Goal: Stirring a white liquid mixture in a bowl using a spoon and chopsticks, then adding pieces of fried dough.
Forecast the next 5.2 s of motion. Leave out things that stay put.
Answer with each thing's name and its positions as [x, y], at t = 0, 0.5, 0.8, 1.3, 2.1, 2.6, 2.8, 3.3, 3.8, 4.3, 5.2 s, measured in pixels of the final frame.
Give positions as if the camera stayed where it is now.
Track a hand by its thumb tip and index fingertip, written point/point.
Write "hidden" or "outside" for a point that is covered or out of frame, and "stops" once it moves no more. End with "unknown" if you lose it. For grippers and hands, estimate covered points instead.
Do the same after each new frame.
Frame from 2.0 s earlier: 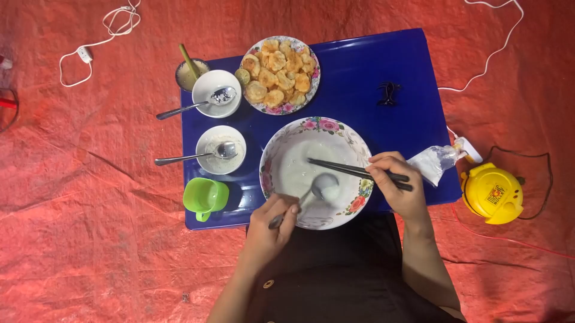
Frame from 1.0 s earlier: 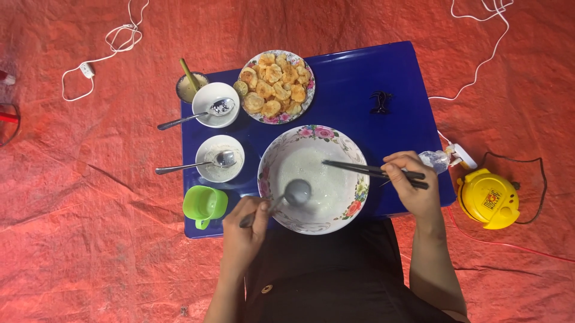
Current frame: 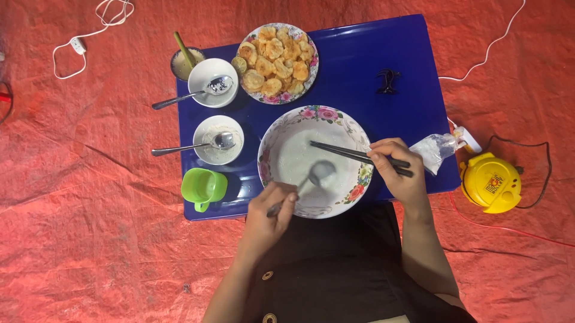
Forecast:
metal ladle with dark handle: [303, 185] [296, 172] [292, 162] [295, 171] [286, 172] [276, 160] [300, 160] [293, 169] [276, 164] [287, 155] [305, 163]
pair of black chopsticks: [360, 157] [368, 180] [361, 185] [362, 183] [372, 179] [382, 175] [359, 184] [371, 180] [382, 173] [369, 178] [361, 185]
left hand: [294, 195]/[294, 198] [283, 176]/[286, 176] [280, 169]/[283, 171] [275, 172]/[278, 173] [270, 169]/[274, 171] [261, 162]/[265, 163] [290, 169]/[292, 170] [279, 169]/[282, 172] [264, 165]/[268, 165] [280, 165]/[281, 164] [297, 178]/[298, 176]
right hand: [372, 154]/[372, 154] [381, 173]/[378, 175] [372, 177]/[368, 179] [373, 173]/[372, 177] [381, 166]/[378, 171] [396, 161]/[392, 164] [370, 175]/[367, 178] [384, 167]/[381, 171] [400, 162]/[394, 166] [381, 167]/[377, 171] [374, 177]/[371, 181]

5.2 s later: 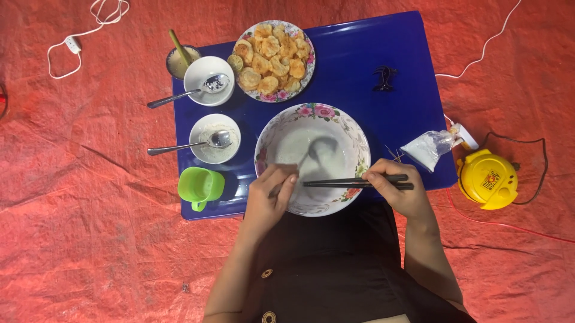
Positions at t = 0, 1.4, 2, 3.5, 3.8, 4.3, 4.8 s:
metal ladle with dark handle: [302, 161] [303, 187] [276, 162] [295, 143] [267, 161] [291, 175] [269, 172]
pair of black chopsticks: [358, 183] [393, 169] [394, 168] [364, 154] [376, 165] [386, 172] [378, 167]
left hand: [294, 177]/[295, 175] [286, 187]/[290, 192] [284, 196]/[279, 186] [295, 170]/[297, 161] [269, 181]/[268, 177] [278, 185]/[279, 186] [263, 183]/[264, 184]
right hand: [370, 174]/[368, 179] [408, 163]/[408, 167] [413, 163]/[410, 170] [371, 154]/[371, 155] [386, 160]/[386, 164] [403, 168]/[402, 169] [388, 166]/[389, 168]

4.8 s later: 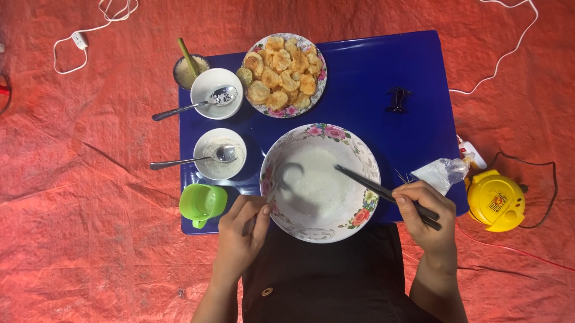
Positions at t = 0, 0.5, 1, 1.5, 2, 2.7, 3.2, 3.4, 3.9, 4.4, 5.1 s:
metal ladle with dark handle: [273, 191] [292, 199] [311, 189] [241, 218] [245, 210] [250, 225] stops
pair of black chopsticks: [386, 194] [391, 189] [398, 213] [399, 200] [403, 198] [395, 192] [395, 195] [394, 196] [390, 194] [382, 191] [366, 186]
lime half: [243, 76] [243, 76] [243, 76] [243, 76] [243, 76] [243, 76] [243, 76] [243, 76] [250, 68] [257, 59] [299, 110]
left hand: [267, 206]/[267, 206] [279, 213]/[280, 208] [303, 190]/[305, 190] [275, 223]/[276, 214] [278, 213]/[277, 206] [168, 176]/[168, 165] [162, 111]/[149, 101] [180, 89]/[167, 72] [251, 65]/[248, 55] [254, 64]/[254, 45] [298, 126]/[311, 93]
right hand: [397, 194]/[398, 195] [409, 189]/[408, 190] [411, 210]/[410, 213] [424, 200]/[420, 203] [427, 197]/[423, 202] [418, 190]/[412, 191] [414, 193]/[411, 192] [411, 191]/[408, 190] [408, 193]/[405, 193] [399, 190]/[395, 189] [383, 193]/[378, 187]

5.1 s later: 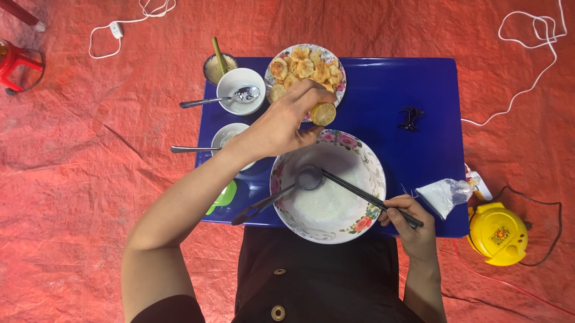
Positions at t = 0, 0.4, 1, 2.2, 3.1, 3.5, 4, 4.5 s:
pair of black chopsticks: [372, 198] [373, 199] [381, 203] [384, 206] [382, 205] stops
lime half: [323, 113] [328, 155] hidden hidden hidden hidden hidden [326, 143]
left hand: [317, 130]/[334, 100] [322, 167]/[348, 141] [313, 170]/[335, 160] [323, 182]/[342, 177] [327, 178]/[346, 167] [324, 180]/[340, 174] [325, 184]/[340, 178] [317, 162]/[336, 130]

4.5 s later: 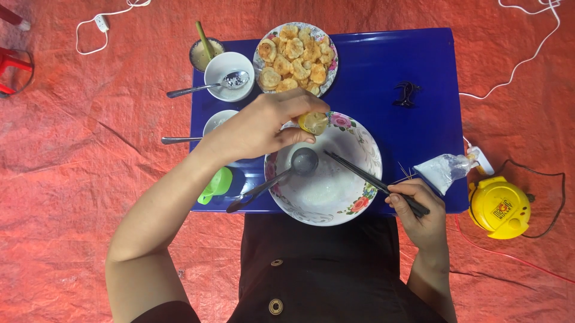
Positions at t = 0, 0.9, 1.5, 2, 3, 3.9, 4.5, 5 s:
metal ladle with dark handle: [276, 179] [276, 179] [276, 179] [276, 179] [297, 178] [314, 185] [302, 182] [305, 179]
pair of black chopsticks: [376, 182] [383, 183] [381, 182] [368, 176] [396, 165] [380, 172] [399, 182] [389, 182]
lime half: [314, 121] [255, 51] [256, 55] stops
left hand: [309, 144]/[326, 109] [261, 65]/[258, 42] [266, 63]/[269, 44] [250, 231]/[239, 191] [297, 218]/[306, 203] [301, 205]/[308, 200] [288, 215]/[295, 208] [299, 208]/[305, 199]
right hand: [389, 189]/[388, 185] [397, 188]/[395, 183] [393, 190]/[394, 184] [375, 187]/[380, 181] [405, 164]/[413, 168] [382, 184]/[390, 178] [416, 199]/[412, 188] [380, 196]/[399, 190]

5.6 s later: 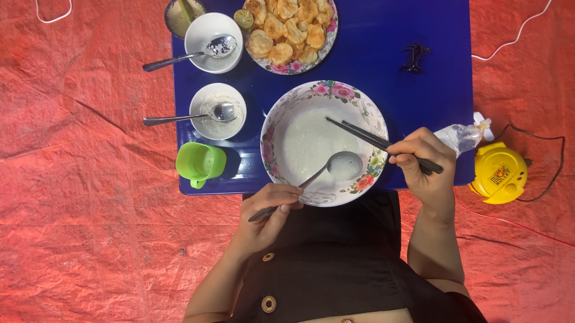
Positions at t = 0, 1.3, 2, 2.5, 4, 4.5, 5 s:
metal ladle with dark handle: [312, 179] [288, 147] [325, 159] [318, 181] [291, 166] [295, 169] [302, 172]
pair of black chopsticks: [384, 144] [357, 141] [437, 160] [440, 167] [429, 171] [403, 157] [401, 156]
left hand: [288, 202]/[296, 198] [287, 179]/[297, 169] [319, 193]/[331, 181] [312, 206]/[315, 199] [275, 198]/[276, 193] [280, 201]/[280, 195] [292, 205]/[291, 198]
right hand: [396, 158]/[391, 150] [342, 163]/[364, 152] [453, 151]/[447, 165] [458, 164]/[450, 173] [363, 192]/[370, 178] [350, 175]/[340, 155] [358, 159]/[339, 148]

